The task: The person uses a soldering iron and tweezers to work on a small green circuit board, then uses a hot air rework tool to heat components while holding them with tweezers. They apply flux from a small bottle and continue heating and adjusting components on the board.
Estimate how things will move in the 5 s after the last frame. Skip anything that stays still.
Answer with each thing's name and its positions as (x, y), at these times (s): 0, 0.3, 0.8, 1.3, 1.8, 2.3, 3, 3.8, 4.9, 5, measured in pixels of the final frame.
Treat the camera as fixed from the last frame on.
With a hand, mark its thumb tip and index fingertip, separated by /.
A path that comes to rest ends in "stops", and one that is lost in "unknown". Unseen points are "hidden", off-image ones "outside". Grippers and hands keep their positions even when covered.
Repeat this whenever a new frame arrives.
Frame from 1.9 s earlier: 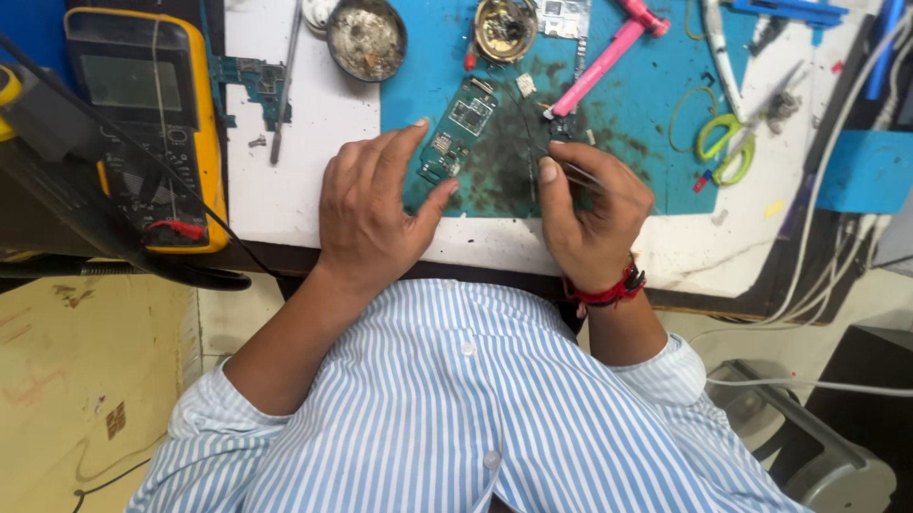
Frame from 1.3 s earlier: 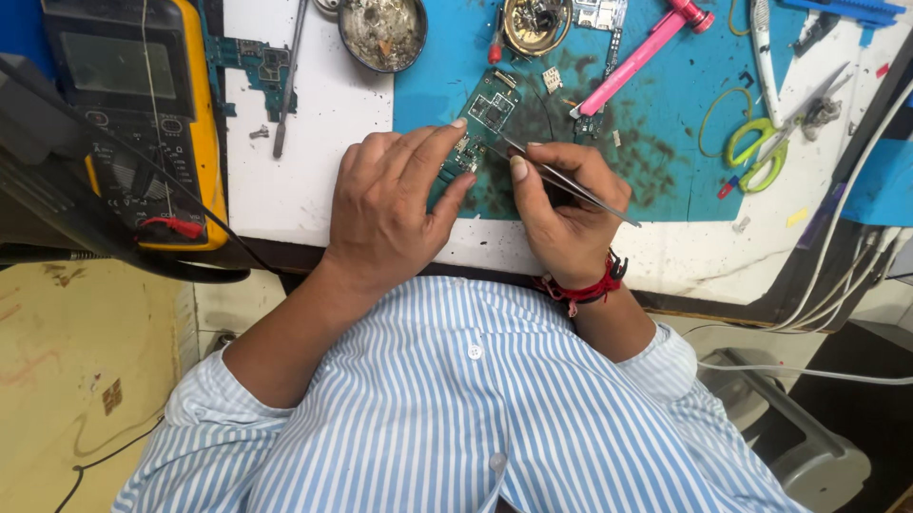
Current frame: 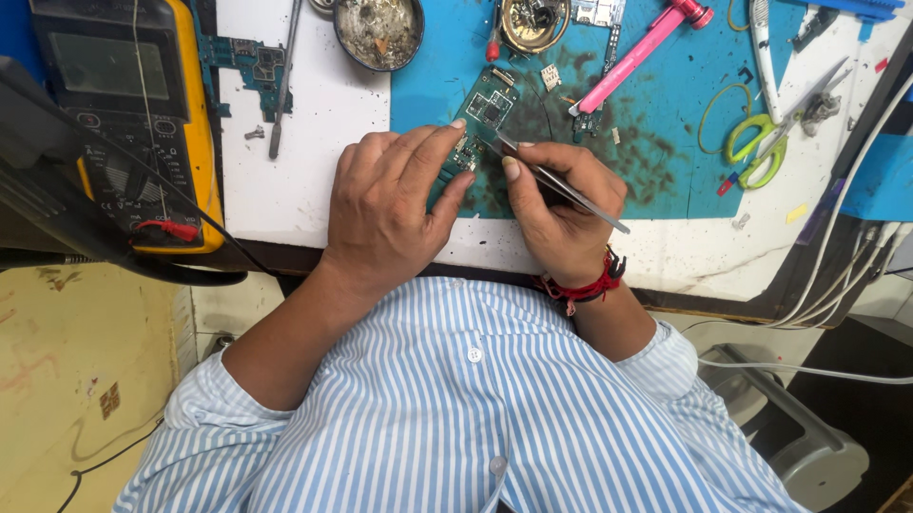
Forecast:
metal tweezers: (561, 184) (562, 183) (562, 186) (559, 187) (559, 187) (560, 187) (558, 189) (557, 189) (605, 167) (600, 170)
black and yellow hot air gun: (28, 182) (28, 182) (28, 182) (28, 182) (28, 182) (28, 182) (28, 182) (28, 182) (28, 182) (4, 173)
left hand: (468, 179)/(453, 124) (468, 178)/(454, 125) (468, 178)/(454, 125) (467, 178)/(453, 125) (469, 179)/(454, 124) (469, 178)/(455, 124) (469, 179)/(454, 124) (468, 179)/(455, 123) (252, 238)/(222, 234) (95, 218)/(60, 195)
right hand: (513, 160)/(527, 148) (513, 160)/(525, 149) (514, 162)/(523, 150) (512, 162)/(522, 151) (511, 162)/(521, 150) (512, 163)/(520, 152) (511, 165)/(520, 154) (511, 164)/(520, 153) (578, 157)/(578, 132) (581, 157)/(576, 130)

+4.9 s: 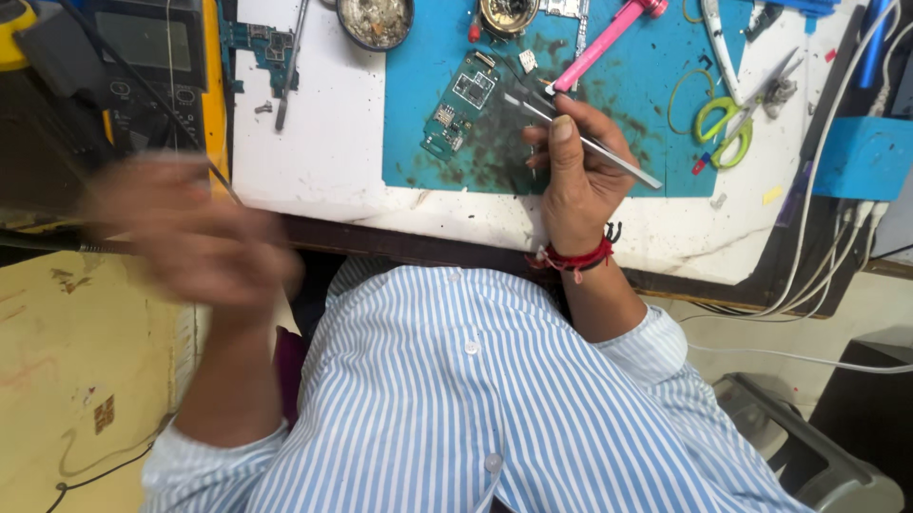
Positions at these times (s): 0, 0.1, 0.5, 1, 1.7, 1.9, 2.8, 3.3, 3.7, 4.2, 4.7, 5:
metal tweezers: (585, 141) (580, 143) (575, 151) (409, 171) (572, 171) (579, 168) (551, 173) stops
black and yellow hot air gun: (40, 103) (44, 104) (31, 141) (439, 158) (295, 151) (352, 61) (407, 23) (397, 26) stops
left hand: (256, 190)/(229, 191) (116, 164)/(86, 147) (76, 166)/(75, 177) (410, 254)/(352, 213) (214, 158)/(210, 121) (383, 12)/(345, 23) outside outside/(418, 12) outside/(423, 2) stops
right hand: (559, 131)/(559, 110) (562, 130)/(557, 107) (549, 152)/(556, 124) (409, 195)/(395, 176) (568, 198)/(560, 122) (586, 167)/(576, 116) (522, 159)/(531, 144) stops

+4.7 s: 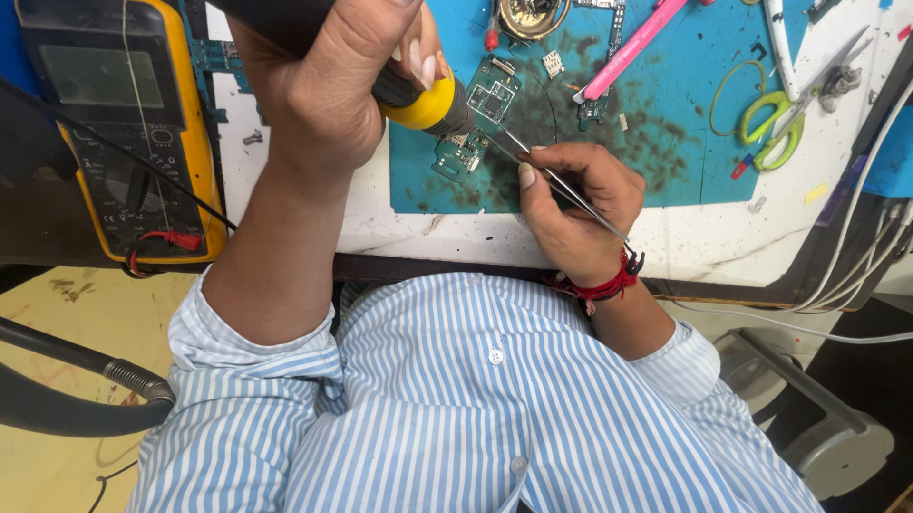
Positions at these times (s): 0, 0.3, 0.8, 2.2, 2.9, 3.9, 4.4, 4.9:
left hand: outside/(409, 26) outside/(413, 27) outside/(411, 34) outside/(402, 39) stops

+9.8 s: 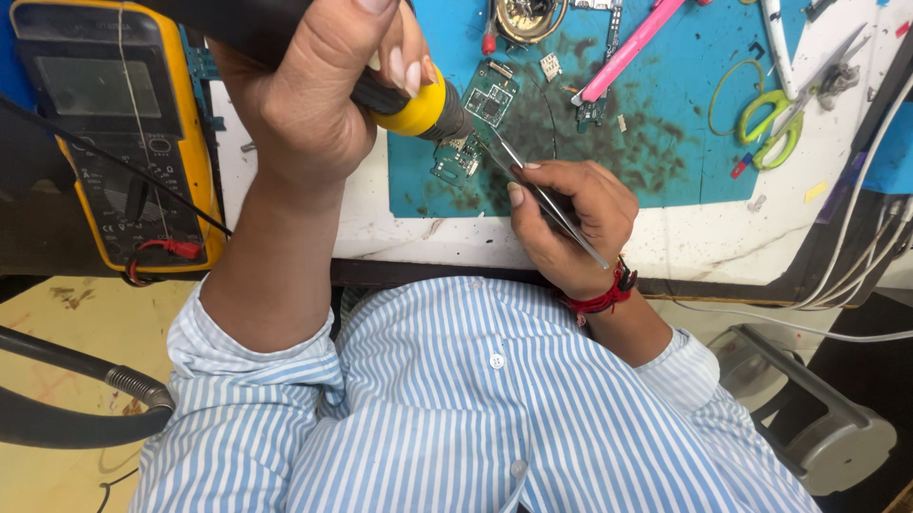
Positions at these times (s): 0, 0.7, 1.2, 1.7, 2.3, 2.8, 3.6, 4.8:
metal tweezers: (545, 200) (544, 199) (547, 197) (546, 198) (564, 189) (565, 186) (572, 185) (551, 184)
black and yellow hot air gun: (368, 88) (366, 89) (367, 88) (367, 88) (186, 248) (129, 245) (15, 239) (15, 239)
round dark tin of flux: hidden hidden hidden hidden (375, 41) (375, 41) (375, 41) (458, 125)
left hand: outside/(385, 48) outside/(391, 47) outside/(389, 31) (355, 1)/(384, 43) outside/(138, 272) outside (389, 128)/(308, 53) (474, 172)/(419, 105)
right hand: (517, 187)/(531, 173) (517, 185)/(531, 171) (520, 183)/(533, 169) (519, 183)/(533, 169) (540, 174)/(553, 159) (541, 173)/(553, 159) (545, 178)/(562, 157) (522, 173)/(531, 158)

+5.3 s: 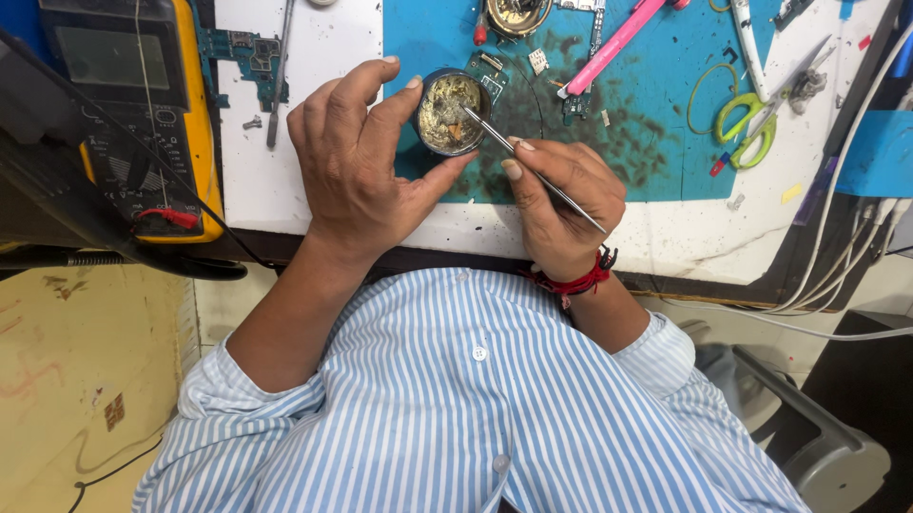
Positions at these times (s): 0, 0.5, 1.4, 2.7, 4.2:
metal tweezers: (536, 171) (532, 168) (576, 162) (555, 167) (556, 169)
round dark tin of flux: (451, 113) (451, 112) (372, 48) (365, 44) (365, 44)
left hand: (465, 161)/(412, 89) (467, 162)/(413, 87) (411, 102)/(339, 31) (448, 162)/(431, 141) (447, 162)/(432, 141)
right hand: (509, 163)/(520, 146) (505, 162)/(516, 142) (543, 148)/(554, 131) (526, 152)/(533, 141) (527, 152)/(533, 142)

